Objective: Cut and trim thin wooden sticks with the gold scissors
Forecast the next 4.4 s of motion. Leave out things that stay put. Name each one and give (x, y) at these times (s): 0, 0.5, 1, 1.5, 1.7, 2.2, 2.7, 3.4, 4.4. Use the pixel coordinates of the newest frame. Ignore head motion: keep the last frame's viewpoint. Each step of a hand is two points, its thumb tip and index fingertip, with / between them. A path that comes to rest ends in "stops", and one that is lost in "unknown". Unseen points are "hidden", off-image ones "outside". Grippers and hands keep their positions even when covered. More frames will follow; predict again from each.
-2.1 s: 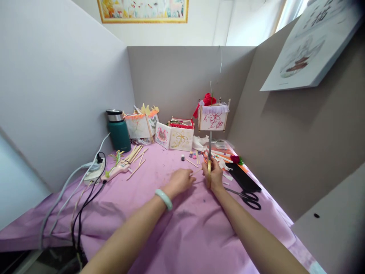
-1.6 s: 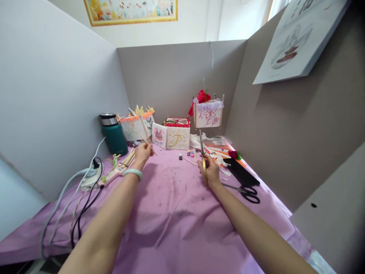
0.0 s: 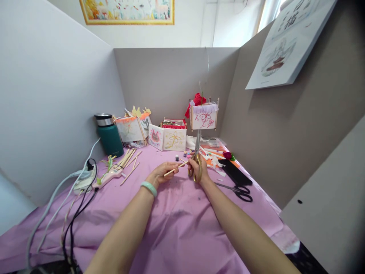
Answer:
gold-handled scissors: (196, 155) (199, 155) (200, 155) (194, 157) (192, 158) (190, 157) (185, 159) (183, 161) (199, 155)
thin wooden stick: (176, 168) (176, 166) (177, 159) (171, 157) (170, 156) (168, 155) (165, 162) (170, 157) (182, 170)
left hand: (179, 167)/(184, 166) (178, 166)/(182, 163) (173, 161)/(177, 157) (166, 153)/(168, 154) (166, 153)/(168, 154) (166, 153)/(168, 151) (165, 152)/(167, 150) (167, 154)/(168, 154) (179, 169)/(181, 170)
right hand: (189, 158)/(191, 154) (191, 158)/(194, 154) (190, 158)/(193, 154) (186, 161)/(188, 157) (185, 162)/(186, 158) (184, 164)/(185, 159) (180, 164)/(179, 162) (177, 168)/(180, 161) (192, 159)/(194, 155)

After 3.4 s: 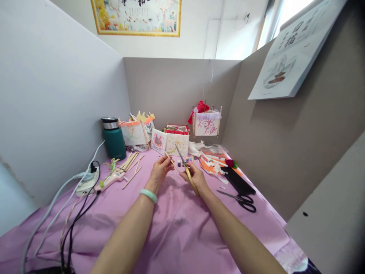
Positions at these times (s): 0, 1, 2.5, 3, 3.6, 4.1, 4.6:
gold-handled scissors: (186, 167) (202, 161) (180, 176) (179, 175) (181, 175) (183, 173) (187, 171)
thin wooden stick: (173, 163) (185, 177) hidden hidden (160, 160) (163, 161) (168, 157)
left hand: (171, 159)/(172, 159) (182, 175)/(185, 176) unknown
right hand: (180, 173)/(183, 167) (195, 165)/(198, 161) (182, 181)/(180, 170) (183, 180)/(181, 170) (184, 180)/(182, 169) (186, 178)/(186, 167) (189, 176)/(191, 166)

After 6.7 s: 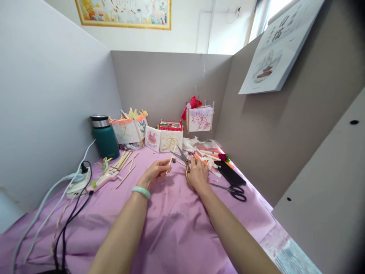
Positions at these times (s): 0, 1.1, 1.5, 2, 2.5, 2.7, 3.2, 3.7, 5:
gold-handled scissors: (187, 162) (193, 158) (196, 156) (186, 160) (188, 160) (186, 161) (184, 161) (175, 163) (174, 164)
thin wooden stick: (169, 164) (181, 165) (176, 162) (167, 161) (164, 159) (164, 159) (164, 165) (166, 172) (166, 173)
left hand: (172, 168)/(175, 162) (172, 175)/(179, 170) (167, 162)/(167, 161) (160, 154)/(161, 155) (158, 153)/(159, 152) (159, 153)/(160, 152) (162, 154)/(165, 152) (168, 158)/(168, 161) (169, 158)/(167, 164)

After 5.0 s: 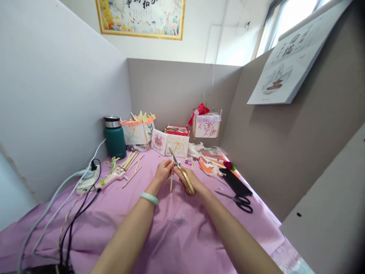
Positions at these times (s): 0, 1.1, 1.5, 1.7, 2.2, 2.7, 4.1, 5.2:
thin wooden stick: (172, 177) (171, 177) (165, 175) (163, 175) (162, 176) (161, 177) (163, 179) (164, 178)
left hand: (176, 162)/(173, 167) (176, 165)/(176, 169) (174, 161)/(176, 158) (173, 162)/(173, 163) (173, 167)/(170, 168) (171, 166)/(168, 170) (175, 166)/(176, 166) (177, 167)/(178, 168)
right hand: (173, 169)/(176, 175) (176, 172)/(177, 179) (186, 171)/(186, 168) (186, 172)/(187, 166) (185, 176)/(187, 170) (185, 176)/(186, 171) (187, 175)/(189, 173) (187, 173)/(188, 172)

